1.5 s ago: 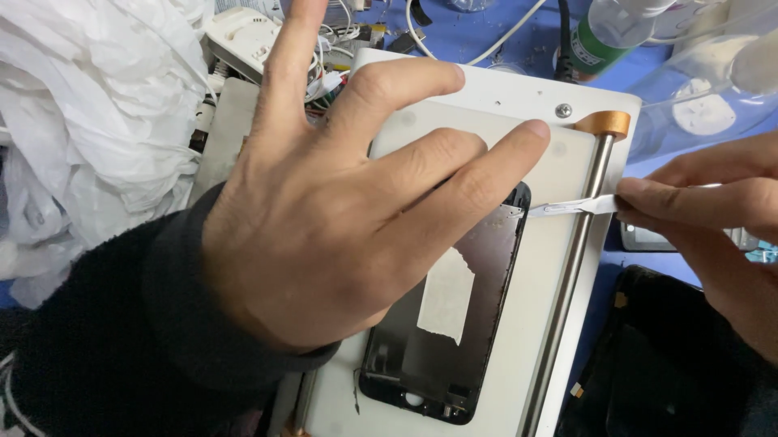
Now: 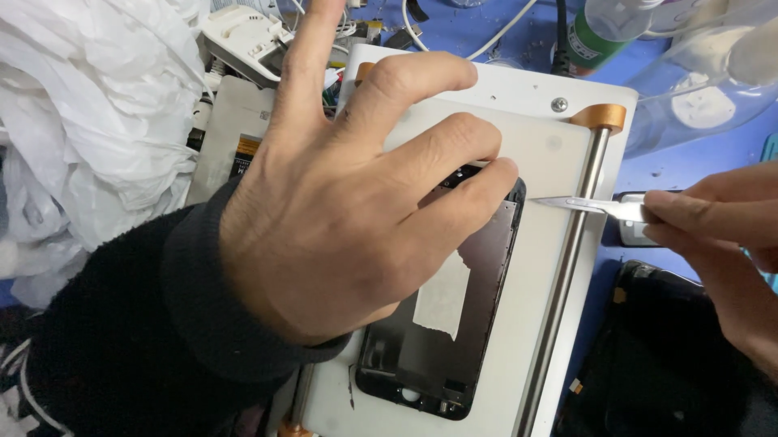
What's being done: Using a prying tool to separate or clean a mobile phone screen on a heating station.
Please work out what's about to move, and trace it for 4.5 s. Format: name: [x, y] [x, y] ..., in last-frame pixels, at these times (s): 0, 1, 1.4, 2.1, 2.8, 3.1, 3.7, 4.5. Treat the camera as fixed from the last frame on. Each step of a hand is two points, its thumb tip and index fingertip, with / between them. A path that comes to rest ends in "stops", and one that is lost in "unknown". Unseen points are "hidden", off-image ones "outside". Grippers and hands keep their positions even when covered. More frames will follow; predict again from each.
metal scalpel: [632, 211] [626, 212] [626, 211] [622, 213] [620, 210] [626, 200] [639, 167] [634, 207]
left hand: [450, 191]/[478, 170] [447, 198]/[475, 171] [438, 199]/[475, 172] [438, 201]/[470, 170] [427, 185]/[451, 173] [429, 190]/[461, 160] [414, 192]/[419, 177] [387, 206]/[425, 171]
right hand: [641, 228]/[633, 214] [643, 220]/[631, 215] [641, 218]/[626, 216] [643, 218]/[649, 194] [641, 222]/[635, 250] [636, 207]/[636, 232] [654, 205]/[659, 181] [648, 214]/[651, 241]

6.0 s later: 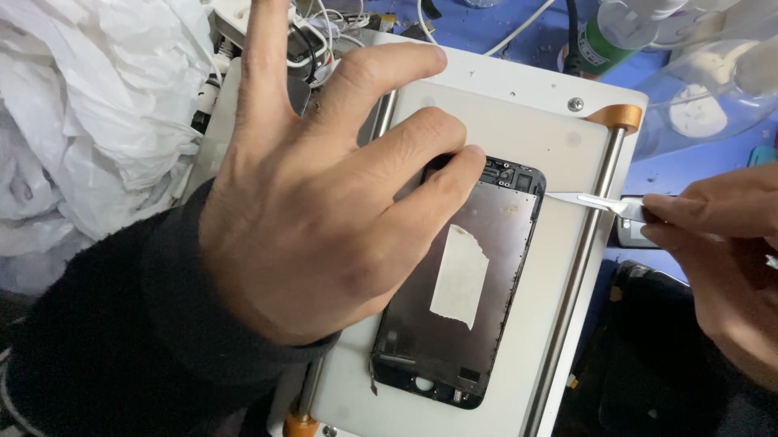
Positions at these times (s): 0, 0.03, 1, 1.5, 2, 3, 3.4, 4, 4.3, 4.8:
metal scalpel: [635, 211] [635, 210] [650, 207] [639, 204] [647, 206] [635, 205] [650, 204] [637, 213] [638, 213] [644, 210]
left hand: [423, 190]/[440, 162] [424, 191]/[439, 162] [432, 202]/[422, 186] [434, 217]/[424, 192] [435, 215]/[423, 190] [435, 223]/[424, 189] [435, 215]/[430, 171] [430, 216]/[433, 172] [429, 215]/[433, 176] [438, 223]/[432, 168]
right hand: [653, 226]/[659, 205] [656, 228]/[659, 207] [662, 213]/[670, 193] [665, 219]/[676, 203] [660, 205]/[666, 191] [656, 219]/[666, 201] [674, 219]/[682, 209] [656, 219]/[668, 197] [654, 220]/[662, 198] [663, 229]/[665, 204]

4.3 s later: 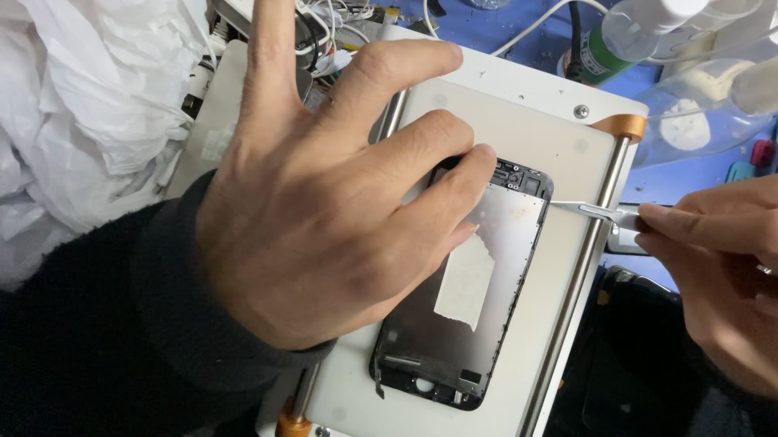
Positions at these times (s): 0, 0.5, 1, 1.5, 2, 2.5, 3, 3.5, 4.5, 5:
metal scalpel: [631, 221] [635, 219] [631, 219] [627, 216] [624, 216] [624, 221] [624, 221] [621, 227] [610, 219] [615, 203]
left hand: [437, 211]/[444, 172] [445, 220]/[443, 164] [442, 214]/[442, 167] [441, 227]/[442, 167] [447, 224]/[443, 166] [434, 214]/[439, 167] [442, 219]/[443, 172] [429, 217]/[437, 168] [420, 190]/[453, 149] [423, 184]/[448, 164]
right hand: [645, 228]/[655, 207] [652, 238]/[655, 214] [651, 223]/[649, 215] [650, 221]/[650, 208] [649, 225]/[660, 220] [650, 234]/[656, 218] [641, 240]/[656, 228] [637, 249]/[654, 227] [632, 237]/[647, 226] [632, 212]/[647, 198]

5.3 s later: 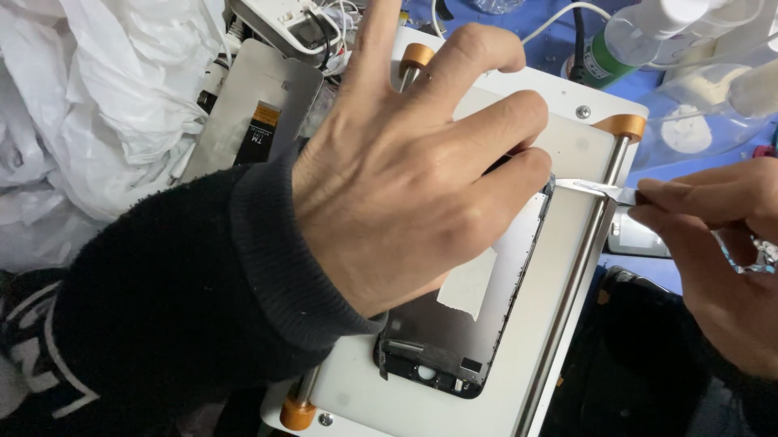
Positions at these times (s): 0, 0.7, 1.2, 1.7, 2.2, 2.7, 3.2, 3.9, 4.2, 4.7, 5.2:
right hand: [648, 205]/[669, 188] [639, 207]/[641, 188] [657, 199]/[655, 182] [658, 214]/[673, 196] [659, 216]/[673, 207] [654, 202]/[668, 184] [647, 201]/[672, 189] [644, 210]/[662, 192] [652, 208]/[668, 189] [648, 213]/[664, 201] [644, 210]/[656, 194]

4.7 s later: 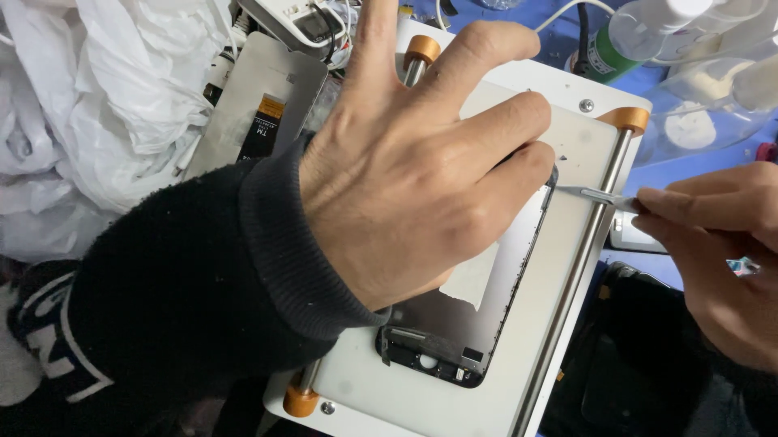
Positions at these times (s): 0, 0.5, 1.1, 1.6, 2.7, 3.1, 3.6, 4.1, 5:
metal scalpel: [631, 205] [629, 202] [631, 212] [625, 203] [622, 198] [618, 207] [618, 209] [615, 201] [609, 202]
left hand: [460, 176]/[467, 165] [468, 178]/[476, 164] [464, 182]/[481, 160] [445, 192]/[477, 157] [434, 182]/[456, 155] [424, 178]/[448, 146] [415, 176]/[429, 149] [420, 183]/[432, 146] [414, 177]/[427, 156]
right hand: [650, 214]/[667, 201] [646, 211]/[658, 195] [647, 222]/[659, 209] [651, 211]/[661, 200] [644, 210]/[640, 195] [637, 223]/[643, 205] [638, 216]/[645, 203] [627, 212]/[631, 196] [621, 216]/[627, 191]

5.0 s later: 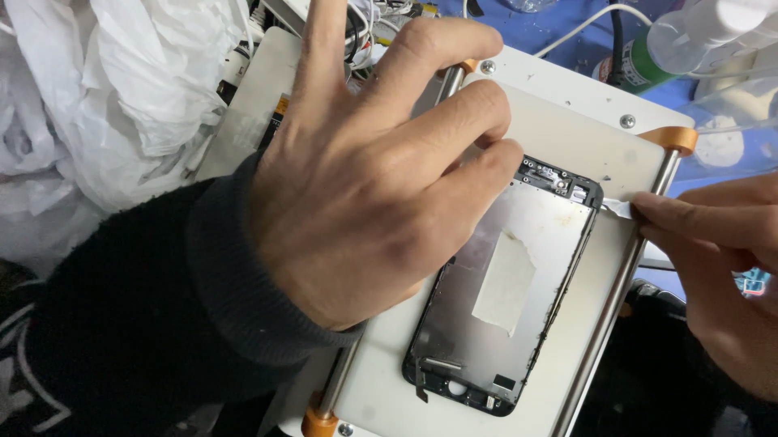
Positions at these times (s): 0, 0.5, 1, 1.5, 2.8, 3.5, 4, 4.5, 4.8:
metal scalpel: [628, 210] [634, 211] [651, 204] [642, 197] [622, 203] [639, 197] [625, 202] [624, 206] [646, 200]
left hand: [437, 179]/[451, 158] [434, 162]/[436, 154] [411, 165]/[431, 143] [404, 172]/[427, 145] [404, 174]/[418, 150] [404, 169]/[409, 151] [415, 175]/[421, 150] [415, 174]/[442, 132] [408, 173]/[434, 145]
right hand: [639, 224]/[648, 199] [647, 219]/[659, 205] [674, 220]/[675, 206] [666, 211]/[657, 206] [637, 217]/[638, 215] [658, 211]/[650, 226] [640, 220]/[635, 199] [643, 216]/[652, 206] [656, 216]/[651, 218]

